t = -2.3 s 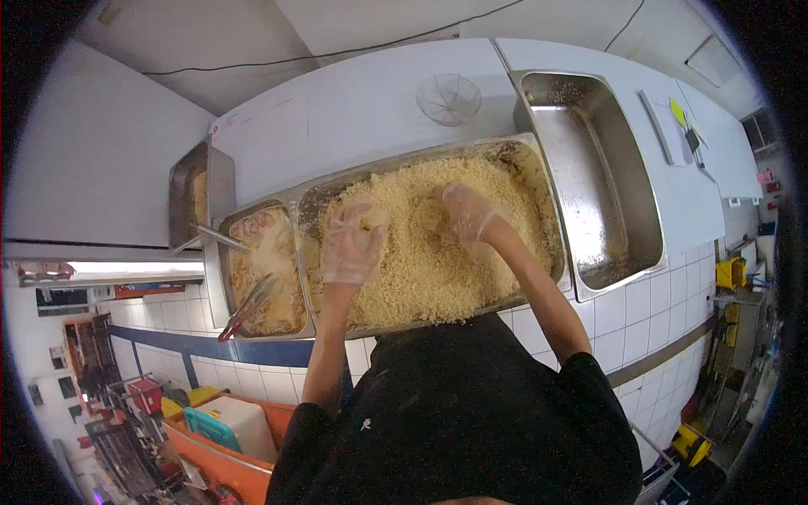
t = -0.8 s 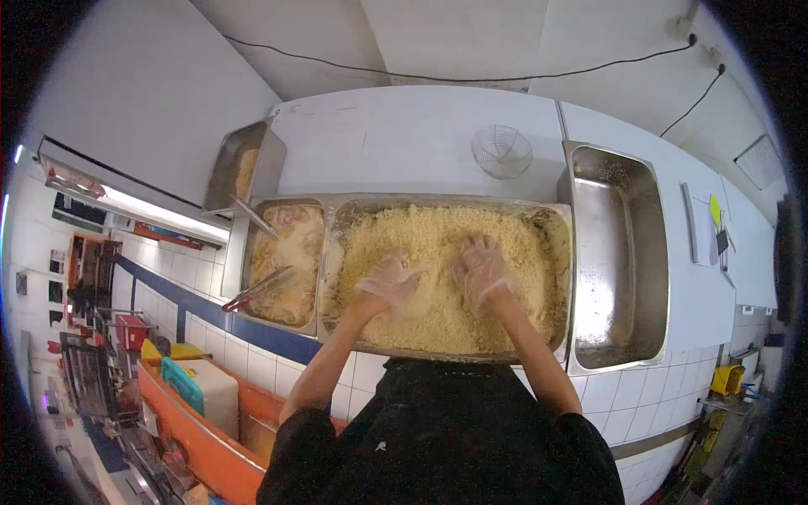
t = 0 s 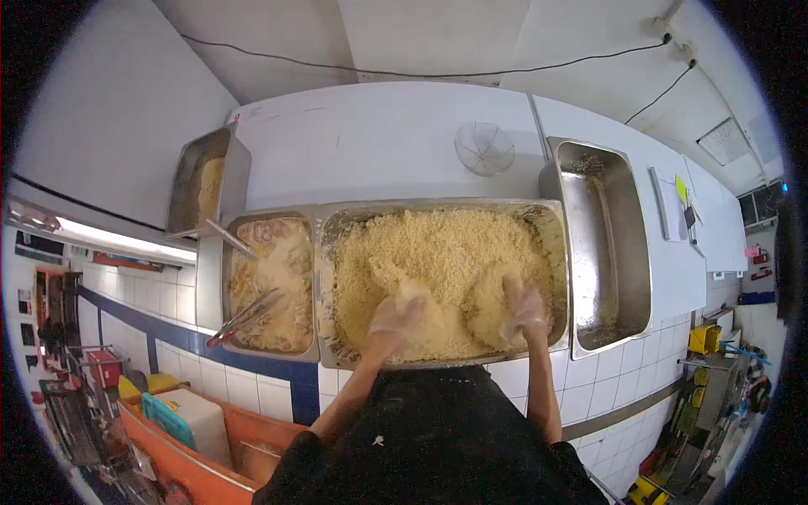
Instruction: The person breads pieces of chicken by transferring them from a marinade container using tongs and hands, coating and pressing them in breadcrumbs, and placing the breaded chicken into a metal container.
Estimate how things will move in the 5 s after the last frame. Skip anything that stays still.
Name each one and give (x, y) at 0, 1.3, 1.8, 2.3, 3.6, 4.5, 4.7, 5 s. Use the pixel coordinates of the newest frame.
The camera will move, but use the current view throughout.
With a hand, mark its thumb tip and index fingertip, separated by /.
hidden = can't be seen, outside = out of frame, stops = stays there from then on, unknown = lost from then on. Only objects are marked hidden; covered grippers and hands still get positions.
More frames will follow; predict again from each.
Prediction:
chicken piece: (407, 293) (431, 241) (427, 267) hidden hidden (414, 259) hidden hidden
chicken piece: (509, 283) (470, 228) (461, 252) hidden hidden (465, 262) hidden hidden
left hand: (418, 295)/(409, 301) (452, 260)/(450, 228) (424, 312)/(418, 299) (448, 240)/(433, 232) (435, 245)/(424, 226) (411, 270)/(408, 250) (389, 305)/(386, 306) (411, 288)/(417, 284)
right hand: (502, 278)/(508, 279) (493, 250)/(498, 210) (479, 290)/(491, 296) (451, 235)/(460, 237) (439, 233)/(448, 231) (473, 271)/(482, 240) (481, 293)/(494, 286) (476, 273)/(469, 273)

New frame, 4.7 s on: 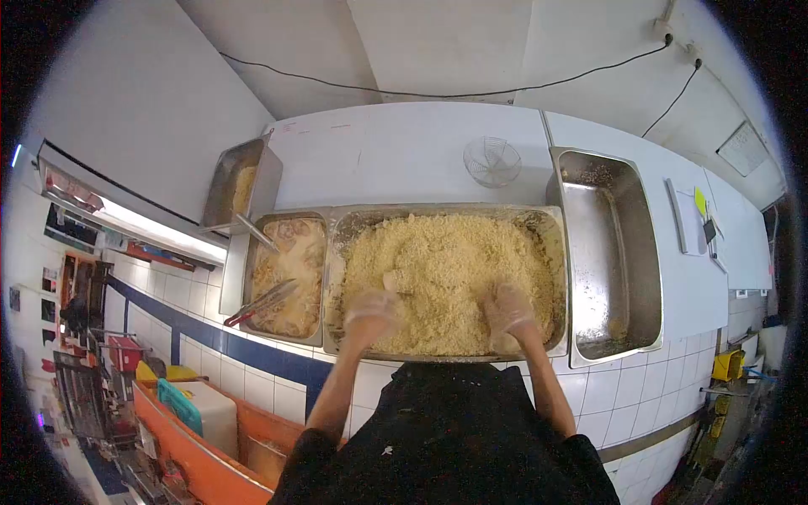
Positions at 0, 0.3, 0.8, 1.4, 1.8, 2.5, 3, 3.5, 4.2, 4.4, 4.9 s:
chicken piece: hidden hidden hidden hidden hidden hidden (384, 287) (446, 226) (532, 244) (596, 274) (588, 336)
chicken piece: hidden hidden hidden hidden hidden (464, 262) (467, 251) (474, 265) (549, 285) (601, 298) (591, 343)
left hand: (388, 298)/(386, 300) (410, 284)/(417, 281) (423, 253)/(419, 257) (423, 239)/(411, 222) (423, 244)/(410, 233) (412, 275)/(403, 268) (404, 289)/(396, 282) (442, 236)/(445, 218) (528, 247)/(526, 242) (528, 249)/(522, 229) (404, 287)/(408, 275)
right hand: (477, 293)/(492, 289) (467, 269)/(465, 273) (435, 244)/(445, 246) (434, 247)/(441, 225) (431, 245)/(441, 232) (457, 265)/(458, 242) (476, 260)/(479, 228) (475, 247)/(465, 218) (539, 268)/(536, 257) (595, 282)/(593, 268) (584, 347)/(578, 333)

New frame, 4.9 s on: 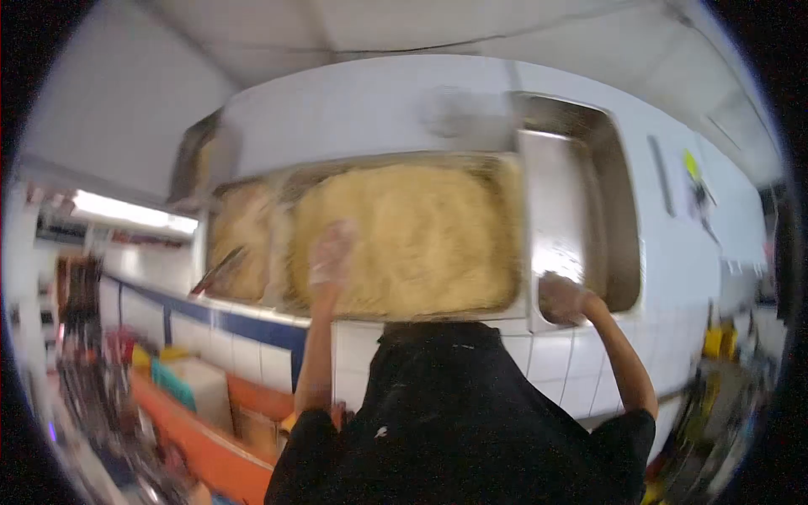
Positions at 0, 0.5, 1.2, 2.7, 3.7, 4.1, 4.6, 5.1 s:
red-handled metal tongs: (218, 270) (218, 270) (218, 270) (218, 270) (208, 247) (215, 240) (209, 245) (224, 220)
left hand: (345, 244)/(348, 231) (414, 276)/(422, 255) (391, 225)/(390, 203) (342, 201)/(342, 179) (300, 256)/(305, 261) (200, 230)/(198, 231) (192, 219)/(197, 224) (197, 192)/(205, 202)
right hand: (551, 311)/(546, 294) (422, 284)/(426, 268) (442, 228)/(438, 194) (334, 255)/(329, 249) (200, 254)/(205, 249) (220, 241)/(229, 232) (359, 216)/(364, 216) (460, 250)/(465, 249)

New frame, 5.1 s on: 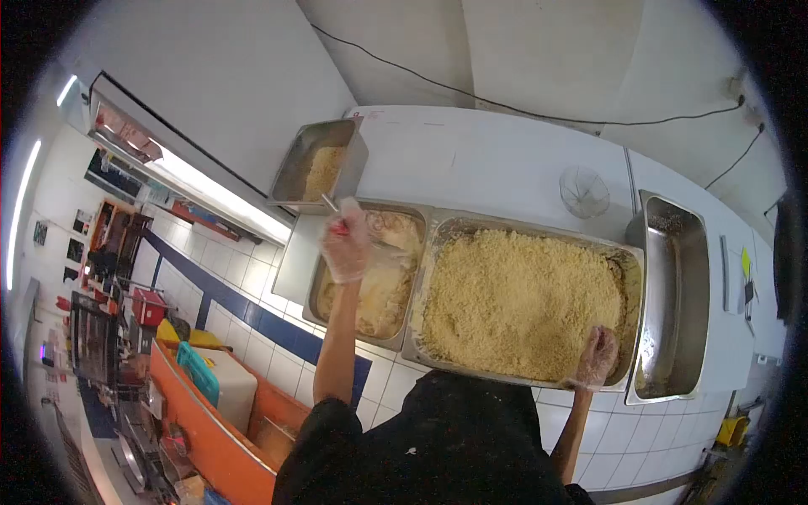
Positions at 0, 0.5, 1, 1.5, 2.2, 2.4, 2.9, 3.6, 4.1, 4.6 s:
red-handled metal tongs: (370, 245) (382, 244) (357, 243) (323, 240) (399, 314) (353, 289) (335, 279) (353, 254) (345, 287) (316, 275)
chicken piece: hidden (401, 248) (399, 260) (372, 255) (540, 313) stops
left hand: (356, 206)/(360, 220) (381, 200)/(377, 222) (312, 195)/(316, 211) (283, 200)/(283, 202) (368, 296)/(386, 307) (321, 269)/(339, 278) (269, 245)/(284, 250) (325, 214)/(328, 227) (332, 276)/(335, 287) (270, 259)/(285, 268)
right hand: (597, 328)/(597, 327) (602, 334)/(598, 336) (602, 334)/(600, 340) stops

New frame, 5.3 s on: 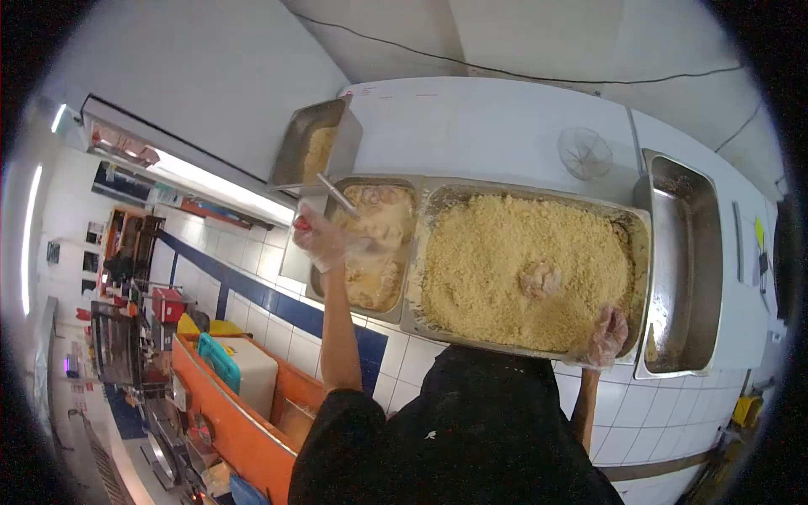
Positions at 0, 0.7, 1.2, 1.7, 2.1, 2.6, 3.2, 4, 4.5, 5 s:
red-handled metal tongs: (347, 240) (394, 232) (319, 271) (335, 270) stops
chicken piece: (540, 280) (540, 280) (540, 280) (540, 280) (540, 280) (540, 280) hidden hidden (547, 272) (559, 261)
chicken piece: (389, 247) (474, 226) (502, 273) (502, 273) (502, 273) (502, 273) hidden hidden (505, 276) (509, 264)
left hand: (308, 210)/(296, 213) (312, 245)/(340, 240) (269, 275)/(277, 265) (291, 277)/(283, 279) (476, 206)/(468, 202) (454, 258)/(448, 251) (491, 219)/(480, 219) (521, 227)/(508, 210) (514, 282)/(508, 246) (501, 270)/(504, 240)
right hand: (611, 305)/(604, 311) (619, 305)/(605, 312) (622, 282)/(621, 282) (622, 259)/(623, 264) (579, 218)/(578, 215) (587, 265)/(593, 261) (547, 230)/(549, 229) (525, 242)/(534, 227) (540, 285)/(544, 250) (561, 275)/(572, 248)

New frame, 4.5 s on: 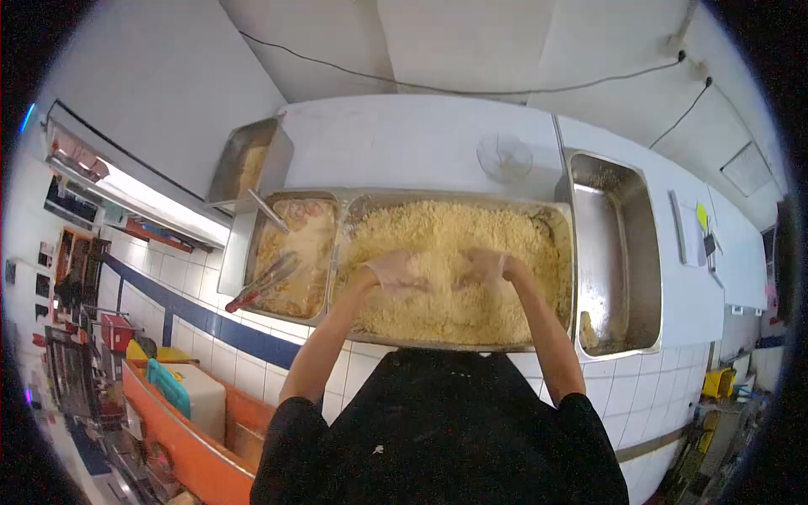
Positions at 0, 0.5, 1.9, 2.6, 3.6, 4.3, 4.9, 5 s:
chicken piece: (465, 269) (474, 256) hidden hidden hidden (483, 245) (484, 232) (496, 226)
chicken piece: (417, 271) (415, 256) hidden hidden hidden (404, 246) (422, 236) (418, 222)
left hand: (430, 279)/(425, 247) (415, 267)/(416, 240) (386, 259)/(373, 267) (413, 220)/(402, 231) (450, 210)/(437, 198) (418, 236)/(399, 239) (420, 246)/(408, 228) (421, 240)/(413, 230)
right hand: (457, 280)/(461, 248) (476, 268)/(487, 243) (485, 283)/(495, 265) (481, 220)/(486, 211) (454, 211)/(455, 208) (479, 243)/(482, 224) (482, 246)/(481, 215) (492, 243)/(490, 211)

